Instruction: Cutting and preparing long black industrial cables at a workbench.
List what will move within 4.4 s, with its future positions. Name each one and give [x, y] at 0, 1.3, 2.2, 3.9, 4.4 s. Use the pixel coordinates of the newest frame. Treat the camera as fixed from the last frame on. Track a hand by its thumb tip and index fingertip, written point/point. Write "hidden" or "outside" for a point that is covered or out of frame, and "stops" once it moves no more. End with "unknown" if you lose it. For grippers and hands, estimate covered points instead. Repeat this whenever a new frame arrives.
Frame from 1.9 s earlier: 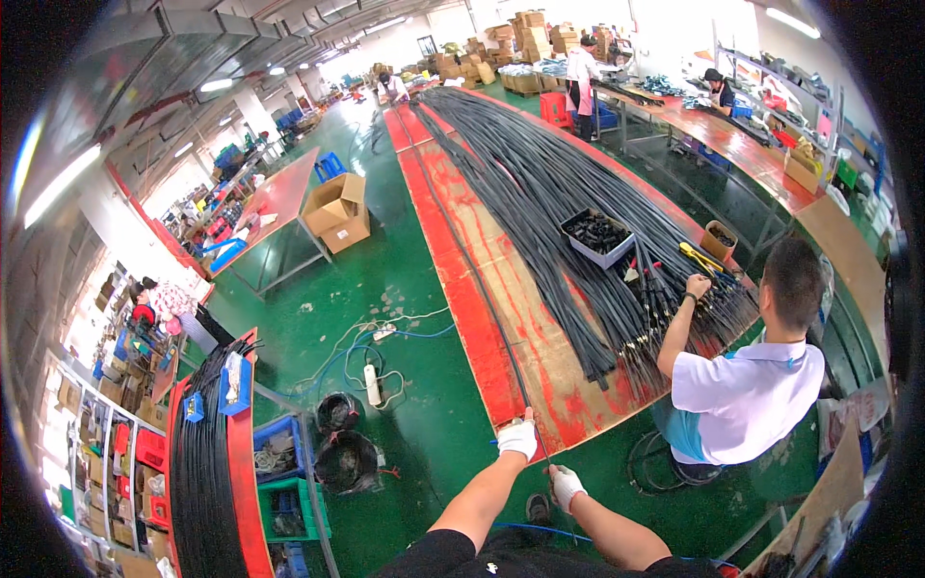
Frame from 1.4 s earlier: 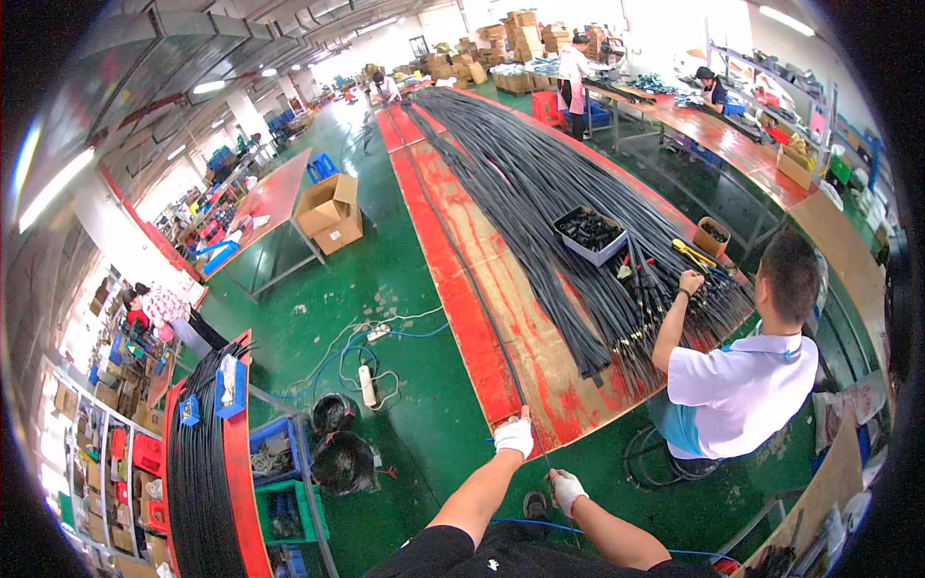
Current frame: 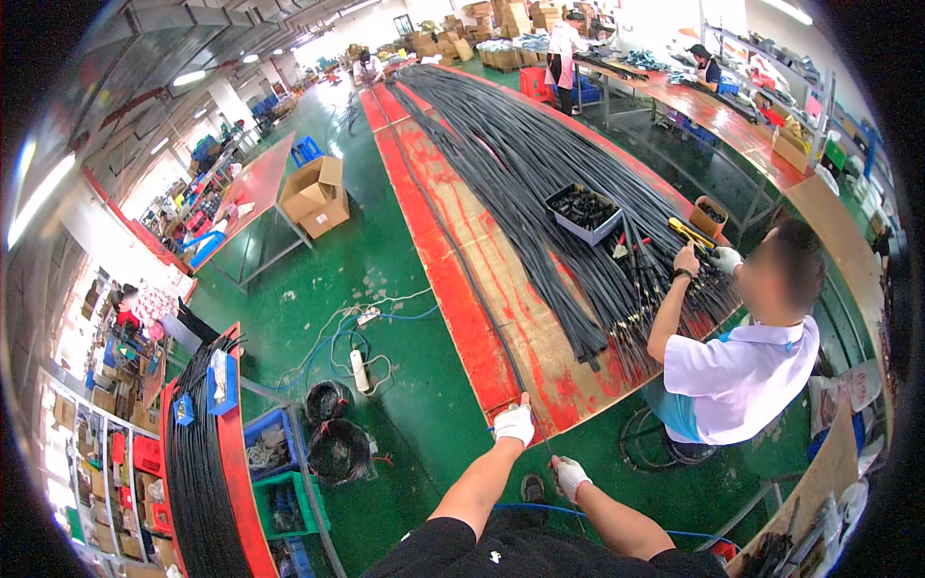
long black sleeved cable: [454, 249] [441, 237] [457, 250] [452, 261] [463, 287]
thin metal pull rod: [548, 447] [527, 423] [533, 417] [531, 433] [557, 523]
small blue hand tool: [493, 429] [478, 410] [483, 407] [480, 422] [476, 428]
left hand: [525, 418]/[523, 394] [510, 388]/[506, 373] [513, 388]/[509, 368] [513, 405]/[509, 383] [508, 417]/[504, 394]
right hand: [552, 456]/[549, 466] [534, 431]/[529, 441] [541, 429]/[539, 438] [539, 436]/[532, 446] outside

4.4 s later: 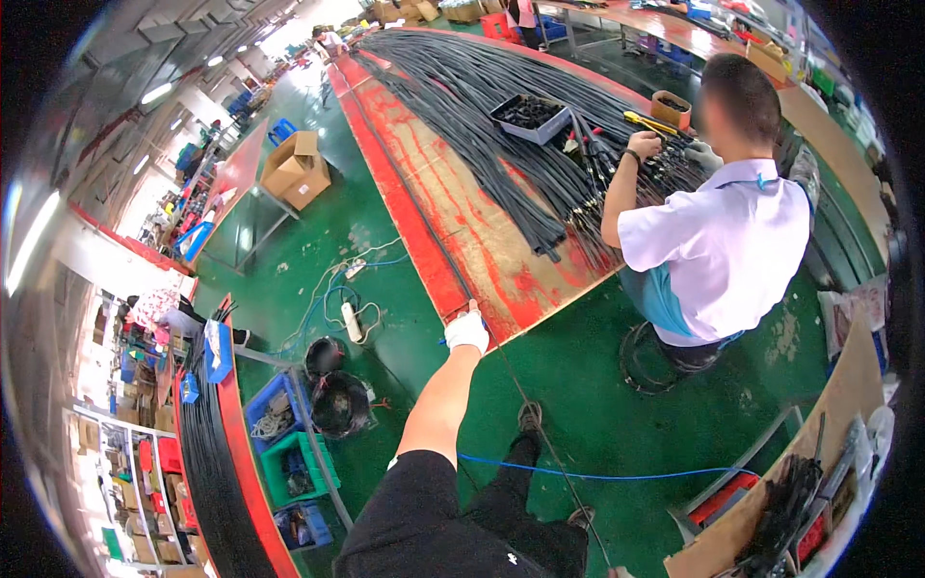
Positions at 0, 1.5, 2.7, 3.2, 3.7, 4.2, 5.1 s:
long black sleeved cable: [410, 197] [412, 192] [441, 181] [429, 212] [435, 201] [421, 221] [434, 228]
thin metal pull rod: [549, 448] [526, 385] [535, 364] [568, 462] [531, 378] [554, 483] [560, 466]
small blue hand tool: [444, 340] [453, 352] [473, 342] [463, 368] [472, 368] [450, 383] [460, 388]
left hand: [475, 325]/[470, 302] [488, 330]/[481, 311] [507, 325]/[504, 301] [497, 356]/[498, 333] [506, 348]/[502, 327] [482, 366]/[481, 340] [500, 370]/[499, 347]
right hand: [603, 576]/[608, 569] [536, 388]/[528, 403] [540, 362]/[538, 372] [618, 569]/[617, 574] [535, 380]/[531, 391] outside [599, 538]/[597, 542]

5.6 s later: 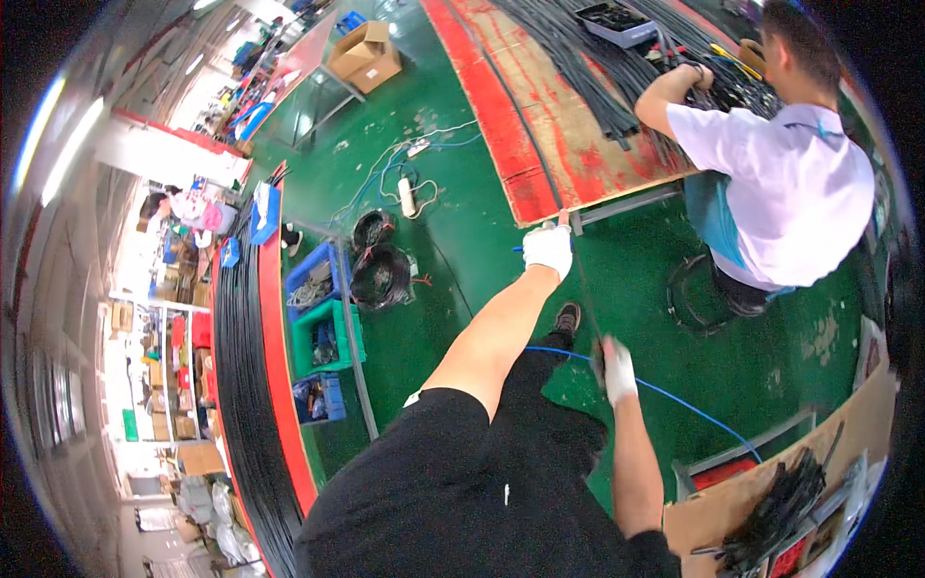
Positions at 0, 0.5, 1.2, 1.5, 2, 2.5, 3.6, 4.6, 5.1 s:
long black sleeved cable: [515, 105] [522, 108] [520, 87] [532, 118] [525, 108] [530, 120] [543, 138] [538, 139] [533, 145]
thin metal pull rod: [594, 321] [594, 368] [587, 294] [599, 368] [595, 366] [596, 348] [621, 375] hidden hidden
small blue hand tool: [519, 249] [516, 252] [513, 242] [571, 282] [567, 258] [566, 267] [573, 298] [552, 274] [544, 273]
left hand: [560, 237]/[560, 212] [553, 249]/[559, 226] [551, 233]/[550, 197] [565, 282]/[569, 247] [559, 262]/[560, 227] [560, 269]/[565, 232] [565, 301]/[569, 261] [548, 282]/[547, 245] [539, 281]/[540, 245]
right hand: [606, 340]/[596, 352] [608, 439]/[605, 445] [604, 320]/[600, 330] [608, 384]/[604, 393] [606, 421]/[599, 430] [600, 360]/[598, 372] [583, 313]/[581, 322] [566, 307]/[565, 316] [558, 305]/[557, 310]

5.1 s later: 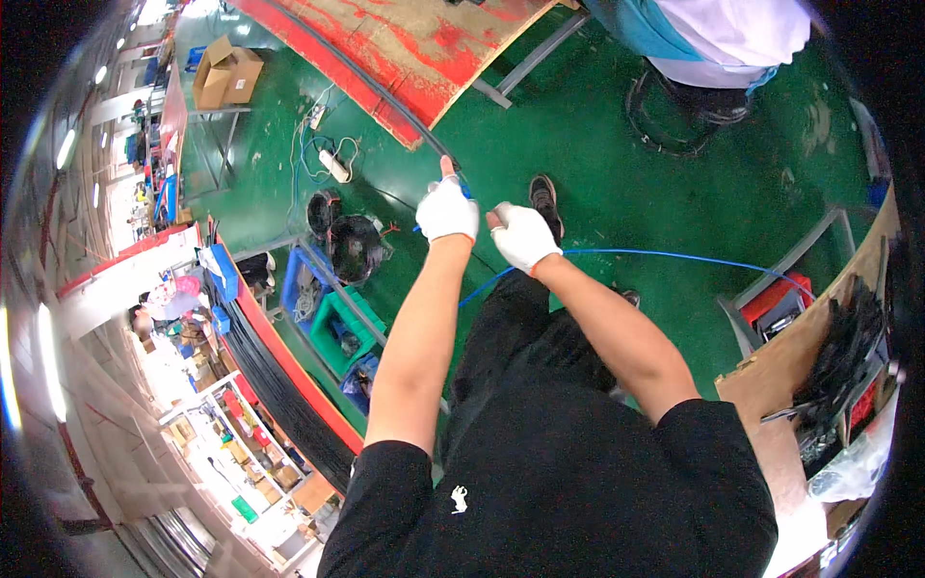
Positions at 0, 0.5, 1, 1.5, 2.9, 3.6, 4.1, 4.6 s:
long black sleeved cable: [366, 77] [384, 84] [381, 84] [391, 73] [392, 78] [390, 80] [383, 73] [385, 71]
small blue hand tool: [462, 189] [478, 196] [470, 190] [470, 180] [470, 160] [468, 164] [460, 155] [470, 154]
left hand: [462, 201]/[441, 164] [473, 203]/[452, 164] [469, 202]/[449, 160] [475, 193]/[451, 150] [471, 167]/[450, 136] [468, 165]/[447, 134] [465, 167]/[442, 125] [472, 166]/[455, 121]
right hand: [490, 217]/[495, 221] [508, 212]/[514, 219] [499, 222]/[507, 230] [501, 202]/[510, 212] [513, 199]/[519, 206] [518, 202]/[525, 211] [517, 199]/[523, 209] [548, 219]/[559, 209]

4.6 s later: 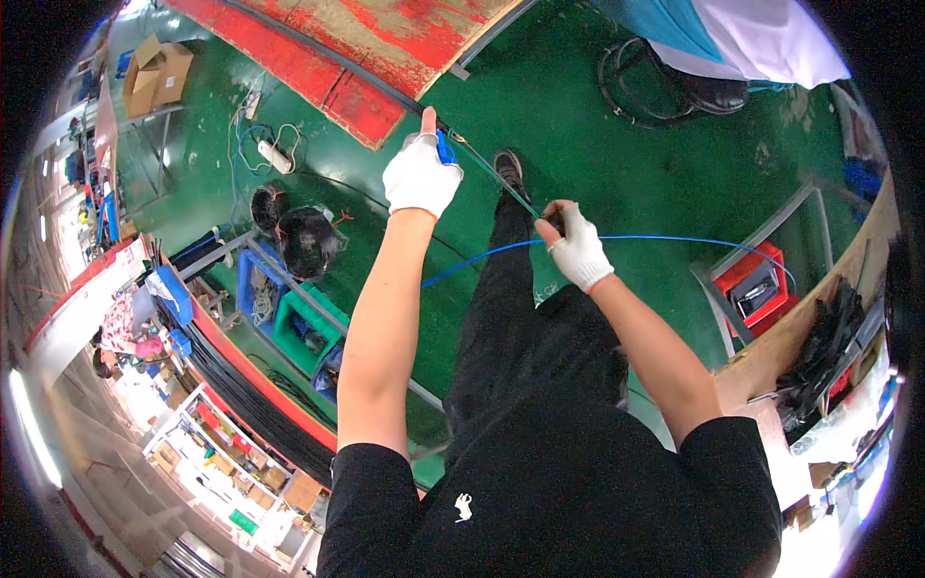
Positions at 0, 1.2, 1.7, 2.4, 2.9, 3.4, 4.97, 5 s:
small blue hand tool: [445, 150] [441, 162] [429, 172] [428, 175] [431, 175] [429, 177] [440, 183] [439, 185]
left hand: [450, 165]/[425, 111] [444, 176]/[430, 124] [434, 184]/[424, 124] [434, 188]/[423, 129] [437, 189]/[423, 131] [434, 186]/[420, 129] [446, 188]/[414, 144] [446, 188]/[413, 147]
right hand: [540, 223]/[549, 208] [464, 139]/[459, 134] [434, 149]/[450, 160] [451, 157]/[454, 161] [450, 159]/[449, 148] [544, 227]/[546, 221] [444, 161]/[441, 169] [441, 162]/[439, 170]

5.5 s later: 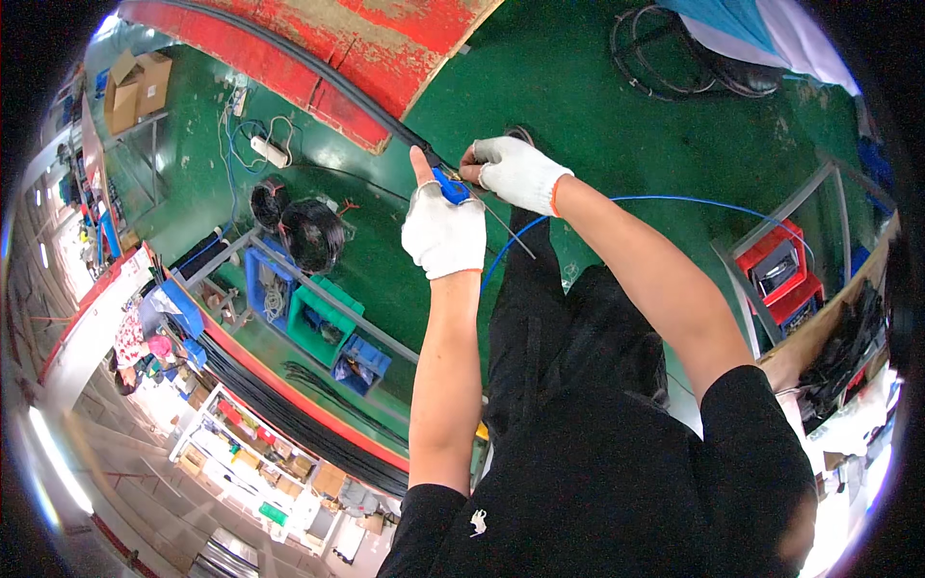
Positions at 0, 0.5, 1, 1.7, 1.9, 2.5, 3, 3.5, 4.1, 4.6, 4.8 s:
long black sleeved cable: [303, 58] [307, 59] [295, 55] [223, 58] [224, 17] [224, 17] [164, 19] [176, 12] [195, 9] hidden hidden
thin metal pull rod: hidden [593, 243] [644, 291] [719, 378] [703, 441] [533, 349] [428, 270] [384, 146] [369, 95] [391, 94] [390, 67]
small blue hand tool: [451, 186] [447, 189] [449, 188] [508, 273] [619, 375] [543, 343] [407, 237] [408, 153] [405, 111] [445, 121] [454, 95]
left hand: [460, 190]/[410, 152] [458, 193]/[404, 153] [463, 190]/[411, 152] [505, 278]/[499, 259] [612, 373]/[637, 350] [546, 360]/[559, 344] [424, 273]/[419, 226] [431, 186]/[419, 131] [432, 141]/[419, 96] [464, 159]/[458, 106] [471, 130]/[464, 83]
right hand: [465, 174]/[468, 178] [491, 177]/[491, 195] [469, 183]/[472, 189] [606, 147]/[599, 163] [619, 260]/[606, 274] [453, 142]/[488, 117] [496, 101]/[500, 112] [527, 67]/[528, 79] [525, 46]/[535, 66] unknown

